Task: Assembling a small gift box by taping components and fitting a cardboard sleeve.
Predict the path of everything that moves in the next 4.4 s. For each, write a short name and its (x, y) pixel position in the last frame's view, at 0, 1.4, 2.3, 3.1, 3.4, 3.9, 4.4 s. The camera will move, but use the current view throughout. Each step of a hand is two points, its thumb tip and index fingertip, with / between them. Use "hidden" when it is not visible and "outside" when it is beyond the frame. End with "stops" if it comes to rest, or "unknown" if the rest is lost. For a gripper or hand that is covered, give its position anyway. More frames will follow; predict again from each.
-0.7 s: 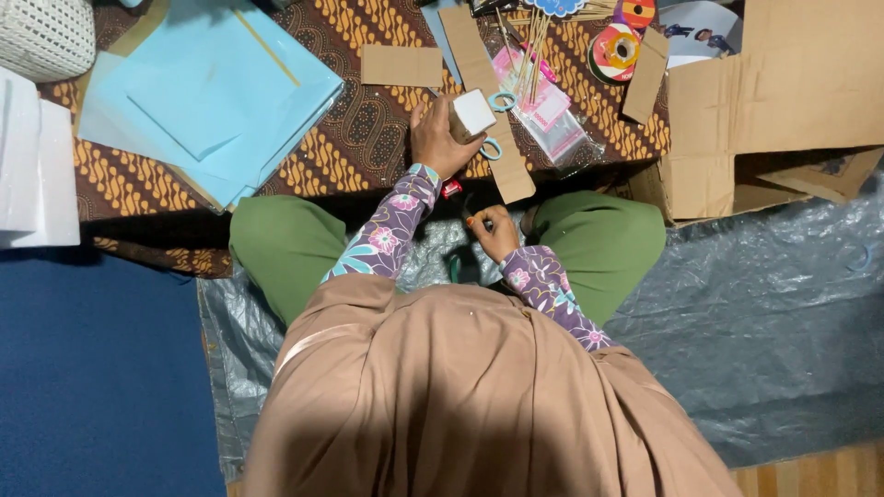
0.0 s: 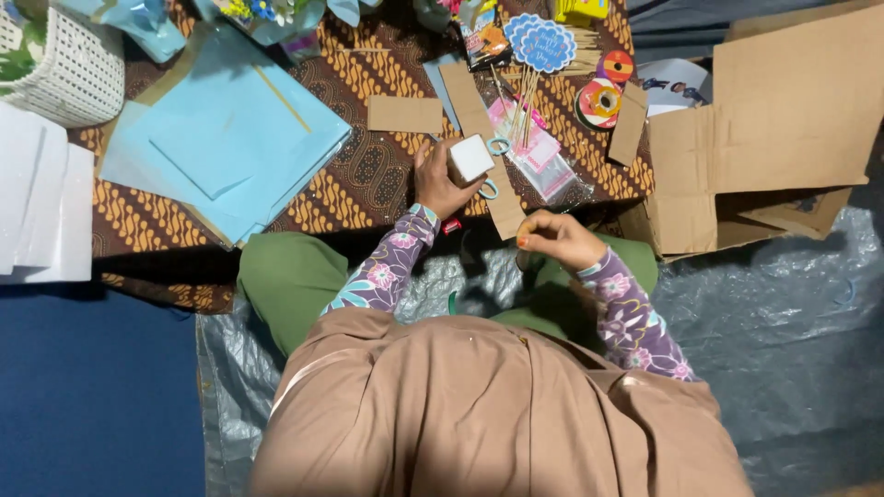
small cardboard-wrapped white foam box: (470, 160) (493, 154) (490, 145) (487, 129) (486, 126) (489, 130) (491, 133)
piece of clear tape: (524, 255) (515, 128) (517, 150) (506, 157) (503, 153) hidden hidden
left hand: (482, 175)/(460, 144) (496, 160)/(487, 123) (495, 150)/(488, 111) (503, 139)/(482, 96) (506, 143)/(479, 94) (499, 155)/(485, 100) (503, 184)/(486, 103)
right hand: (520, 249)/(519, 243) (527, 119)/(523, 118) (531, 131)/(523, 132) (512, 156)/(514, 155) (507, 155)/(511, 153) (506, 153)/(514, 154) (507, 148)/(526, 144)

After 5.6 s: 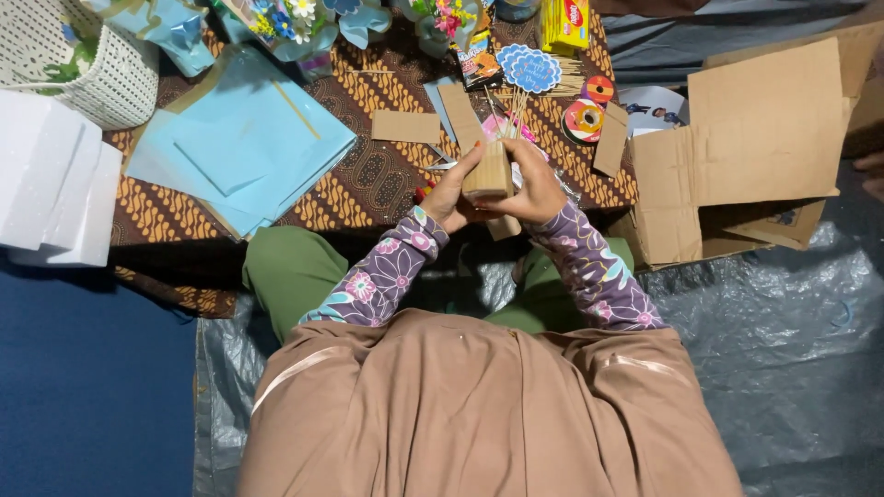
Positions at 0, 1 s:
small cardboard-wrapped white foam box: (488, 174) (486, 193)
left hand: (479, 142)/(499, 158) (473, 170)/(481, 159)
right hand: (475, 207)/(493, 142) (602, 205)/(651, 140)

